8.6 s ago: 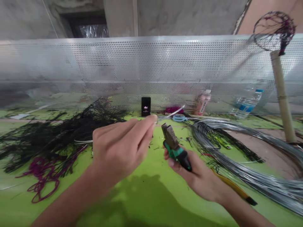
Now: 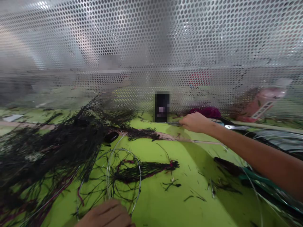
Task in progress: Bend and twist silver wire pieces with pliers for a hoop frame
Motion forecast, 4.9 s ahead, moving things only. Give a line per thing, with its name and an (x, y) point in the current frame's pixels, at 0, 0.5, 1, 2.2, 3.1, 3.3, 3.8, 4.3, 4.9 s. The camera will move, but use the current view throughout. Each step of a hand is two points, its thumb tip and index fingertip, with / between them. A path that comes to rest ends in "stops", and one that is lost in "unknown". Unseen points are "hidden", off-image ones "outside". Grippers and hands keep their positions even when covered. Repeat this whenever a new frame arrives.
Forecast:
right hand: (183, 129)/(181, 123) (170, 136)/(169, 130) (166, 138)/(165, 132) (160, 94)/(158, 90) unknown

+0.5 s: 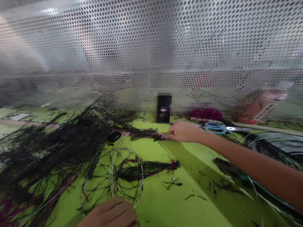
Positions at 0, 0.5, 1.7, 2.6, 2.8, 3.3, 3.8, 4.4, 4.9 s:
right hand: (171, 136)/(170, 131) (168, 138)/(167, 132) (163, 95)/(161, 91) unknown

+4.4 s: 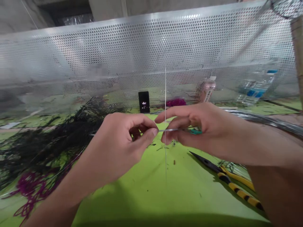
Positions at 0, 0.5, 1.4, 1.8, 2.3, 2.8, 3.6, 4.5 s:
curved thick silver wires: (158, 131) (154, 129) (148, 133) (152, 131) (150, 128) (149, 128) (155, 129) (149, 124)
thin straight silver wire: (166, 125) (155, 122) (150, 132) (157, 124) (151, 123) (152, 135) (155, 129) (150, 124)
left hand: (154, 130)/(156, 139) (152, 130)/(154, 138) (152, 136)/(155, 147) (158, 137)/(155, 147) (158, 135)/(158, 139) (154, 131)/(152, 136) (156, 129)/(158, 135) (156, 126)/(152, 124)
right hand: (166, 136)/(150, 126) (163, 145)/(149, 134) (146, 141)/(147, 133) (151, 126)/(150, 128) (157, 127)/(154, 133) (155, 138)/(152, 136) (156, 133)/(157, 133) (156, 128)/(152, 130)

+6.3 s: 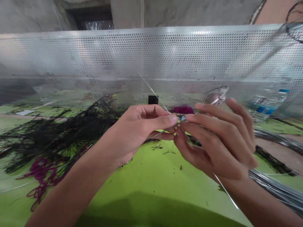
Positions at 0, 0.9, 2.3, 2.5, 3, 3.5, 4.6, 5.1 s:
curved thick silver wires: (176, 125) (179, 123) (174, 133) (173, 133) (171, 134) (173, 136) (173, 135) (174, 132)
thin straight silver wire: (179, 126) (185, 132) (173, 128) (172, 131) (171, 131) (172, 132) (176, 141) (175, 135)
left hand: (189, 120)/(174, 126) (186, 129)/(183, 134) (172, 129)/(171, 140) (171, 128)/(171, 140) (171, 128)/(168, 141) (174, 131)/(171, 142) (169, 134)/(170, 136) (171, 133)/(172, 134)
right hand: (179, 131)/(176, 133) (183, 129)/(176, 135) (173, 143)/(173, 139) (173, 142)/(172, 138) (177, 134)/(180, 146) (171, 140)/(177, 145) (175, 145)/(179, 150) (173, 143)/(177, 147)

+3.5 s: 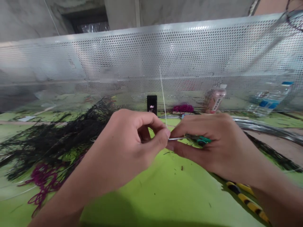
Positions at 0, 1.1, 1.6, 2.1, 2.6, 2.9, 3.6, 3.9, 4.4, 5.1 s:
curved thick silver wires: (169, 139) (169, 137) (169, 134) (169, 138) (168, 136) (168, 136) (172, 143) (173, 139) (172, 135) (165, 133)
thin straight silver wire: (168, 134) (171, 144) (170, 138) (169, 139) (169, 137) (168, 136) (174, 131) (176, 129) (177, 124) (166, 133)
left hand: (169, 133)/(166, 145) (164, 137)/(165, 139) (167, 136)/(168, 136) (165, 138)/(162, 143) (166, 137)/(160, 143) (166, 136)/(161, 143) (168, 140)/(164, 150) (167, 138)/(168, 142) (166, 132)/(163, 137) (163, 133)/(160, 138)
right hand: (167, 143)/(174, 148) (171, 149)/(175, 154) (169, 146)/(173, 150) (172, 139)/(181, 151) (173, 137)/(180, 147) (173, 136)/(178, 145) (171, 144)/(169, 149) (173, 146)/(174, 146) (175, 141)/(175, 142) (169, 137)/(162, 129)

